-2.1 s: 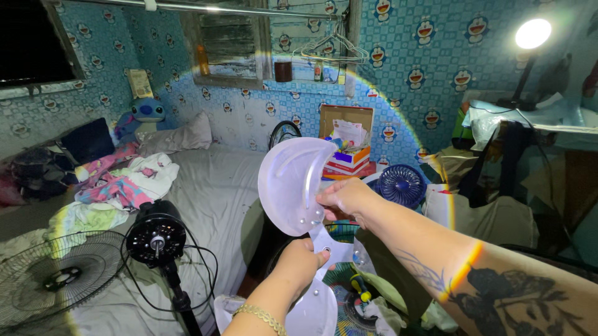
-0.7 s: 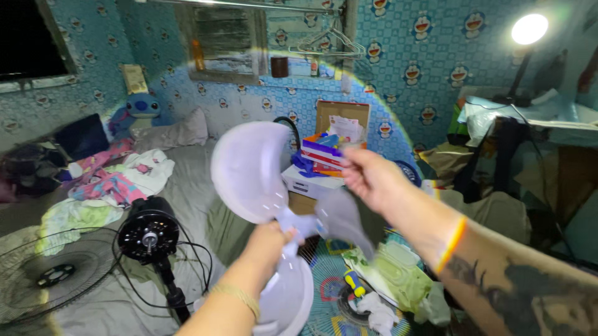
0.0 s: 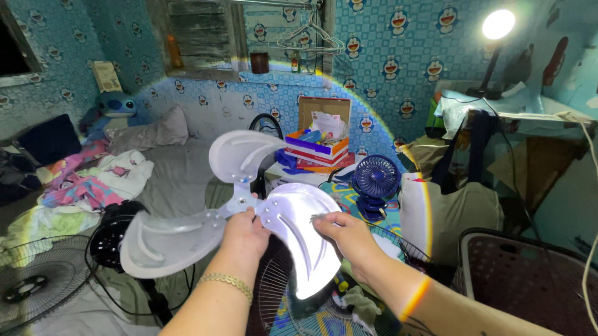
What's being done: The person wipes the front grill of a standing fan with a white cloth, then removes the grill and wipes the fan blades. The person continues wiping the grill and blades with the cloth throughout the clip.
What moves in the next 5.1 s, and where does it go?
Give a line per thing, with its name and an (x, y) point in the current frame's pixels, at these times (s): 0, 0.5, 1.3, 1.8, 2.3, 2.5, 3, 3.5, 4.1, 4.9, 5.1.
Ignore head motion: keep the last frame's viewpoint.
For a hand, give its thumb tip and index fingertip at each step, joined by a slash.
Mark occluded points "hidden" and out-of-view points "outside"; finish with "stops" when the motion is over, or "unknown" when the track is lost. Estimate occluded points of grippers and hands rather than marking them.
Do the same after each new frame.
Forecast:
silver three-blade fan propeller: (242, 201) (237, 199) (252, 193) (257, 188) (241, 182) (232, 183) (240, 193) (291, 250) (309, 289) (316, 300) (316, 300)
small dirty wad: (320, 219) (312, 217) (302, 215) (310, 222) (319, 229) (322, 232) (379, 240) (389, 245) (365, 218) (366, 195) (368, 196)
left hand: (250, 207)/(253, 196) (249, 201)/(253, 195) (274, 194)/(237, 204) (278, 192)/(235, 196) (260, 184)/(216, 188) (250, 188)/(207, 193) (253, 201)/(234, 196) (289, 251)/(300, 244) (324, 293)/(329, 302) (346, 189)/(347, 192) (342, 190)/(345, 194)
right hand: (318, 223)/(317, 223) (327, 223)/(323, 225) (303, 221)/(310, 217) (304, 234)/(310, 229) (322, 244)/(325, 236) (329, 244)/(332, 236) (381, 239)/(379, 243) (396, 244)/(392, 246) (368, 218)/(364, 219) (366, 194)/(365, 196) (367, 195)/(367, 198)

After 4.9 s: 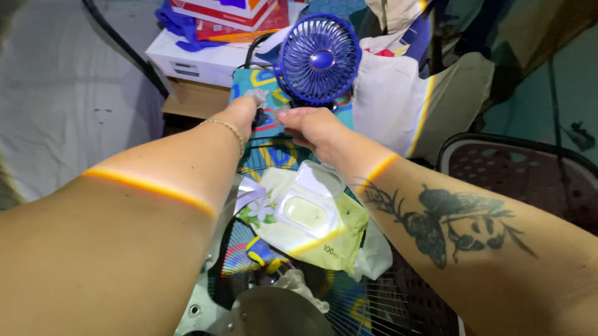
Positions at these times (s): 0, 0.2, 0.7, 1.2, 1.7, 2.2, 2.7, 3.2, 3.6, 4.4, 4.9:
crumpled grey used wipe: (257, 97) (257, 98) (237, 66) (234, 159) (146, 268) (92, 281) (102, 334) outside outside (231, 281) (307, 139)
small dirty wad: (281, 114) (284, 115) (290, 103) (269, 143) (166, 266) hidden hidden hidden hidden hidden hidden
left hand: (262, 95)/(265, 98) (257, 96)/(264, 100) (224, 63)/(221, 59) (219, 162)/(202, 136) (137, 249)/(134, 236) outside/(22, 269) outside/(71, 321) (125, 312)/(158, 284) (124, 328)/(145, 290) (198, 253)/(223, 245) (165, 245)/(179, 236)
right hand: (281, 114)/(281, 115) (283, 116)/(284, 118) (292, 101)/(291, 103) (275, 150)/(268, 148) (165, 278)/(169, 272) (202, 261)/(200, 246) (145, 310)/(171, 299) outside/(100, 332) outside/(128, 331) (206, 315)/(208, 261) (314, 143)/(310, 137)

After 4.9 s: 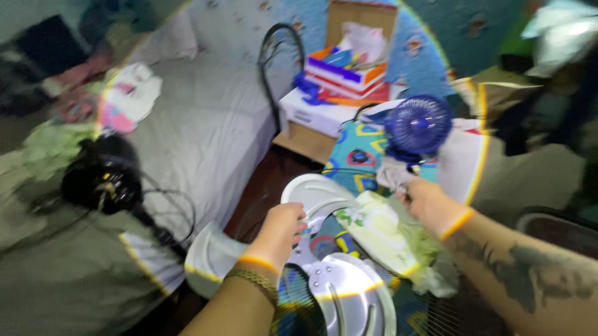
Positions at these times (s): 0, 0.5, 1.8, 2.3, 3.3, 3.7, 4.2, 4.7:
silver three-blade fan propeller: (299, 249) (299, 255) (300, 253) (313, 246) (242, 187) (242, 181) (251, 182) (264, 171)
crumpled grey used wipe: (393, 175) (377, 168) (377, 174) (377, 174) (377, 174) (377, 174) hidden hidden
white cleaning wipe: hidden hidden (358, 229) (358, 260) (273, 217) (259, 227) (278, 200) (265, 167)
left hand: (301, 210)/(305, 210) (308, 229)/(312, 226) (306, 276)/(305, 288) (311, 259)/(322, 261) (233, 193)/(250, 191) (226, 186)/(253, 185) (227, 189)/(262, 189) (243, 178)/(301, 177)
right hand: (400, 179)/(397, 173) (393, 159)/(389, 161) (379, 212)/(377, 211) (374, 234)/(375, 227) (295, 261)/(270, 237) (262, 249)/(265, 236) (273, 216)/(273, 205) (264, 181)/(269, 174)

